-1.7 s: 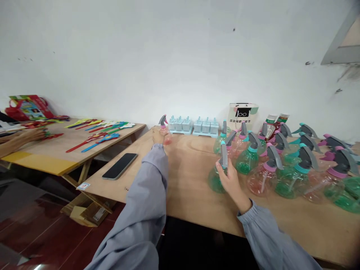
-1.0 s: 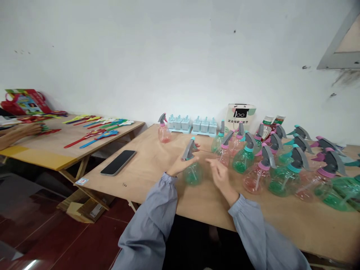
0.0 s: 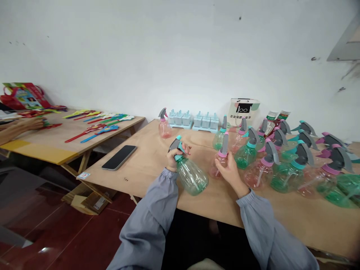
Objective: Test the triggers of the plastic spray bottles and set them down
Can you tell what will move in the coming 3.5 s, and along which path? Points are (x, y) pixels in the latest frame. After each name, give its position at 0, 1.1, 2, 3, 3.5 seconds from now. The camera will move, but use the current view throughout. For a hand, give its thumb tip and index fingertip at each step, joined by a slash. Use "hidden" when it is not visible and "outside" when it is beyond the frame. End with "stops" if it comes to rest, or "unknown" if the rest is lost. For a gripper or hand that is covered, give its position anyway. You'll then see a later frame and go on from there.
green spray bottle: (190, 172) (189, 172) (165, 154) (154, 135) hidden
left hand: (183, 151)/(184, 149) (182, 148)/(184, 148) (171, 137)/(171, 133) (162, 137)/(149, 134) unknown

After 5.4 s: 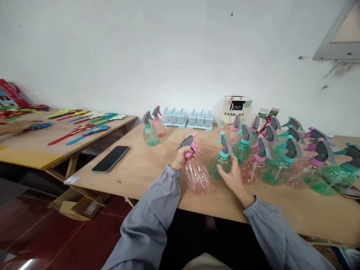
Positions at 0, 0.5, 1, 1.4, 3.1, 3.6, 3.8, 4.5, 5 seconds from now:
pink spray bottle: (195, 170) (194, 168) (194, 168) (193, 168) (137, 141) stops
green spray bottle: (222, 160) (221, 160) (220, 161) (221, 161) (219, 161) (209, 168) (204, 167) (202, 168) (207, 169)
pink spray bottle: (254, 165) (254, 165) (254, 165) (254, 165) (254, 165) (254, 165) (254, 165) (252, 165) (235, 163)
left hand: (192, 151)/(194, 148) (191, 150)/(195, 146) (188, 150)/(192, 145) (188, 149)/(191, 145) (146, 144)/(125, 136) (215, 171)/(208, 144) (210, 161)/(204, 145) (204, 148)/(208, 142) (207, 148)/(210, 142)
right hand: (218, 164)/(226, 154) (218, 164)/(225, 154) (217, 165)/(224, 155) (217, 165)/(225, 155) (216, 165)/(224, 154) (203, 175)/(210, 159) (207, 172)/(208, 158) (244, 165)/(256, 154) (229, 164)/(240, 151)

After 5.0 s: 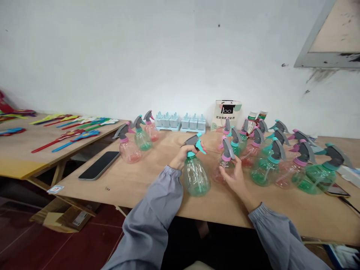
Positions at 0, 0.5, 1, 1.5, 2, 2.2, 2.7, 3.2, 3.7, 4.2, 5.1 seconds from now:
green spray bottle: (195, 173) (195, 167) (194, 170) (191, 168) (110, 166) (110, 166) (114, 162) (111, 161) stops
pink spray bottle: (225, 165) (225, 165) (225, 165) (225, 164) (224, 165) (224, 165) (224, 164) (218, 168) (204, 171) (198, 172) (200, 175)
green spray bottle: (235, 145) (235, 145) (235, 145) (235, 145) (235, 145) (235, 145) (235, 145) (235, 145) (235, 145) (227, 156) (221, 164)
left hand: (196, 151)/(199, 145) (190, 146)/(191, 142) (191, 149)/(193, 145) (190, 149)/(192, 146) (109, 144)/(102, 143) (110, 145)/(103, 145) (117, 144)/(106, 143) (115, 158)/(113, 145) (213, 157)/(209, 148) (194, 151)/(197, 147) (192, 153)/(194, 149)
right hand: (220, 166)/(230, 154) (220, 167)/(229, 154) (221, 167)/(230, 155) (221, 167)/(230, 154) (221, 167)/(230, 154) (221, 167)/(230, 155) (221, 167)/(230, 155) (215, 172)/(225, 160) (229, 157)/(239, 147) (225, 150)/(233, 142) (221, 157)/(224, 153)

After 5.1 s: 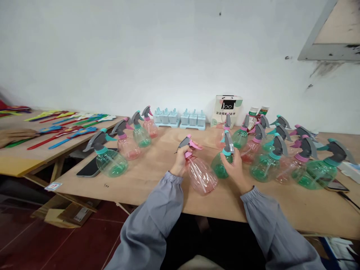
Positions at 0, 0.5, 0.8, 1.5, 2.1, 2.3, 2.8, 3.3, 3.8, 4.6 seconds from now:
pink spray bottle: (200, 172) (200, 177) (199, 178) (164, 148) (165, 147) (164, 142) (164, 129) (164, 127) (164, 123) (164, 123)
green spray bottle: (222, 160) (222, 161) (221, 161) (223, 162) (223, 163) (223, 162) (221, 160) (221, 161) (201, 166) (186, 169)
pink spray bottle: (226, 128) (226, 128) (226, 128) (226, 128) (226, 128) (226, 128) (226, 128) (226, 128) (226, 128) (223, 146)
left hand: (192, 150)/(194, 146) (196, 154)/(198, 150) (195, 153)/(196, 150) (170, 135)/(169, 131) (170, 153)/(164, 138) (169, 149)/(162, 136) (169, 131)/(160, 126) unknown
right hand: (221, 154)/(224, 149) (222, 154)/(225, 151) (222, 154)/(225, 150) (221, 154)/(225, 151) (221, 154)/(224, 150) (221, 154)/(224, 151) (221, 154)/(224, 151) (220, 154)/(222, 150) (199, 169)/(199, 156) (219, 142)/(222, 141)

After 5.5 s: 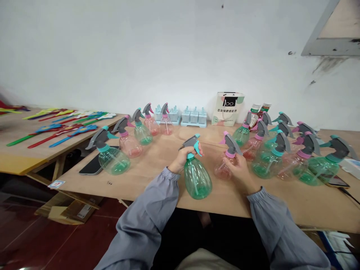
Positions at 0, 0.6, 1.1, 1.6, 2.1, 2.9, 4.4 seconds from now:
green spray bottle: (196, 174) (196, 172) (196, 171) (173, 150) (163, 149) (159, 131) (160, 130)
pink spray bottle: (226, 161) (225, 161) (226, 162) (227, 162) (228, 162) (230, 162) (206, 163)
left hand: (196, 152)/(201, 150) (196, 151)/(200, 146) (192, 149)/(195, 145) (179, 135)/(181, 129) (169, 142)/(161, 133) (163, 129)/(155, 123) (199, 138)/(199, 136)
right hand: (223, 157)/(224, 154) (223, 157)/(224, 154) (223, 157)/(224, 154) (223, 158)/(223, 153) (223, 158)/(223, 153) (222, 158)/(223, 156) (263, 154)/(275, 149)

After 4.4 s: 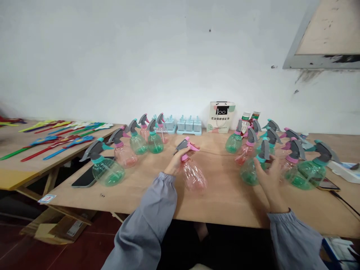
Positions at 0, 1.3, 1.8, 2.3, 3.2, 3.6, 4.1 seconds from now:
pink spray bottle: (192, 170) (192, 174) (191, 174) (189, 165) (140, 157) (140, 150) (142, 151)
green spray bottle: (254, 167) (218, 163) (217, 163) (217, 163) (217, 164) (217, 164) (212, 166)
left hand: (191, 145)/(192, 144) (188, 156)/(191, 154) (189, 156)/(192, 151) (185, 150)/(184, 152) (147, 158)/(137, 153) (149, 149)/(141, 143) (206, 159)/(193, 138)
right hand: (254, 159)/(265, 154) (218, 158)/(220, 153) unknown

